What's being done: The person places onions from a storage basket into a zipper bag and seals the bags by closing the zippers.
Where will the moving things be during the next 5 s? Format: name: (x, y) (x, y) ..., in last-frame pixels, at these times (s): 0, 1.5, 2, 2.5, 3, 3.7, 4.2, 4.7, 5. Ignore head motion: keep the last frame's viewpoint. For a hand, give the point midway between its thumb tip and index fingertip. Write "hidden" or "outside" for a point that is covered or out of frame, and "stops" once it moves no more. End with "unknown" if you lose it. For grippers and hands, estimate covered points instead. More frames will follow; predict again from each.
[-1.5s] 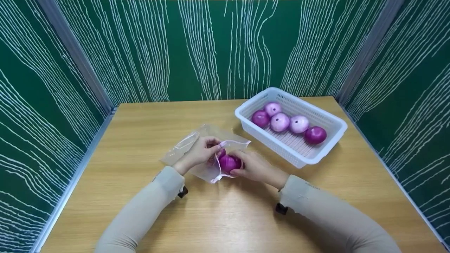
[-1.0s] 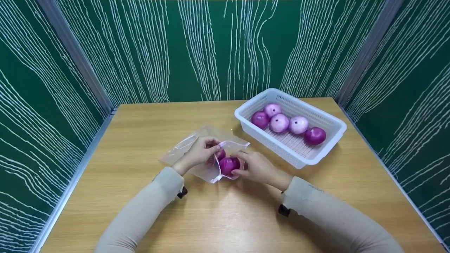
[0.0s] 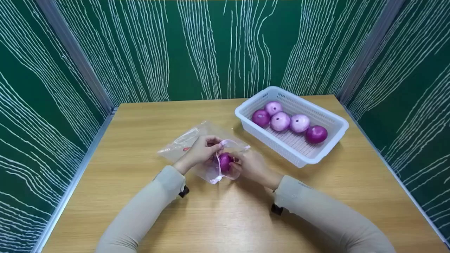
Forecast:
right hand: (236, 158) (265, 136) (275, 131) (286, 126) (294, 125) (303, 126) (306, 127) (308, 127) (313, 127)

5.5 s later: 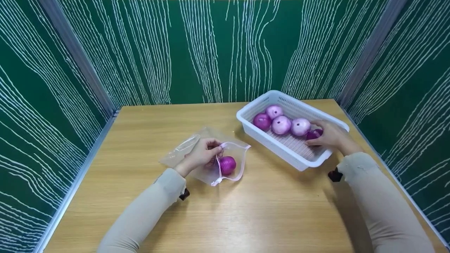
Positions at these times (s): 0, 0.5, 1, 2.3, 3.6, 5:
dark purple onion: (315, 135) (314, 136) (312, 138) (309, 137) (298, 132) (277, 137)
right hand: (315, 131) (317, 134) (315, 137) (313, 133) (302, 130) (281, 135)

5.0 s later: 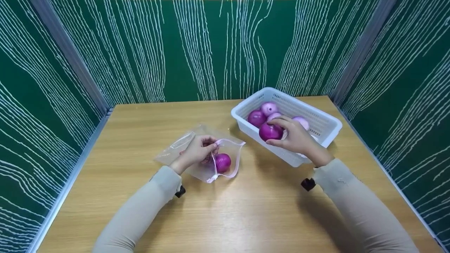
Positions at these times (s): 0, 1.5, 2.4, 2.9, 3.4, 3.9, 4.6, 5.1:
dark purple onion: (271, 132) (249, 153) (240, 165) (236, 166) (235, 167) (237, 169) (233, 164) (232, 165)
right hand: (275, 131) (254, 153) (245, 165) (242, 167) (239, 167) (243, 169) (239, 165) (240, 164)

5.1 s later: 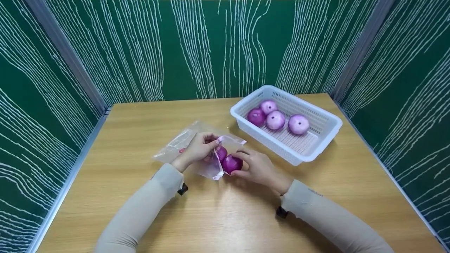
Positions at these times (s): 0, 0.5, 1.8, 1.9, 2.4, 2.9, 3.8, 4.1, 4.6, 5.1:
dark purple onion: (232, 164) (231, 164) (221, 157) stops
right hand: (240, 163) (244, 163) (230, 155) (231, 155) (237, 150) (246, 140) (262, 127) (267, 125) (280, 121) (291, 117)

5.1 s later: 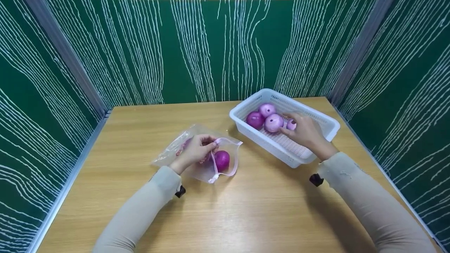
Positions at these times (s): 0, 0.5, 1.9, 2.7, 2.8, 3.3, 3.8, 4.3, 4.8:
pale purple onion: (293, 126) (293, 126) (296, 126) (295, 126) (295, 127) (294, 129) (293, 135) (291, 141) (290, 139)
right hand: (290, 120) (295, 120) (299, 124) (300, 125) (299, 125) (299, 125) (299, 129) (297, 137) (296, 136)

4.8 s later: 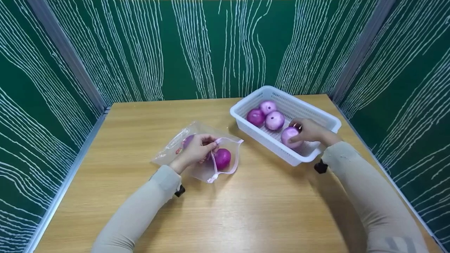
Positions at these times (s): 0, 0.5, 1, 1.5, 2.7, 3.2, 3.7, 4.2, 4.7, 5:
pale purple onion: (291, 137) (291, 128) (289, 124) (278, 124) (254, 137) (248, 148) (241, 157) (235, 160) (230, 162) (227, 161)
right hand: (297, 134) (297, 126) (295, 120) (285, 120) (262, 135) (256, 145) (248, 155) (244, 158) (238, 160) (235, 158)

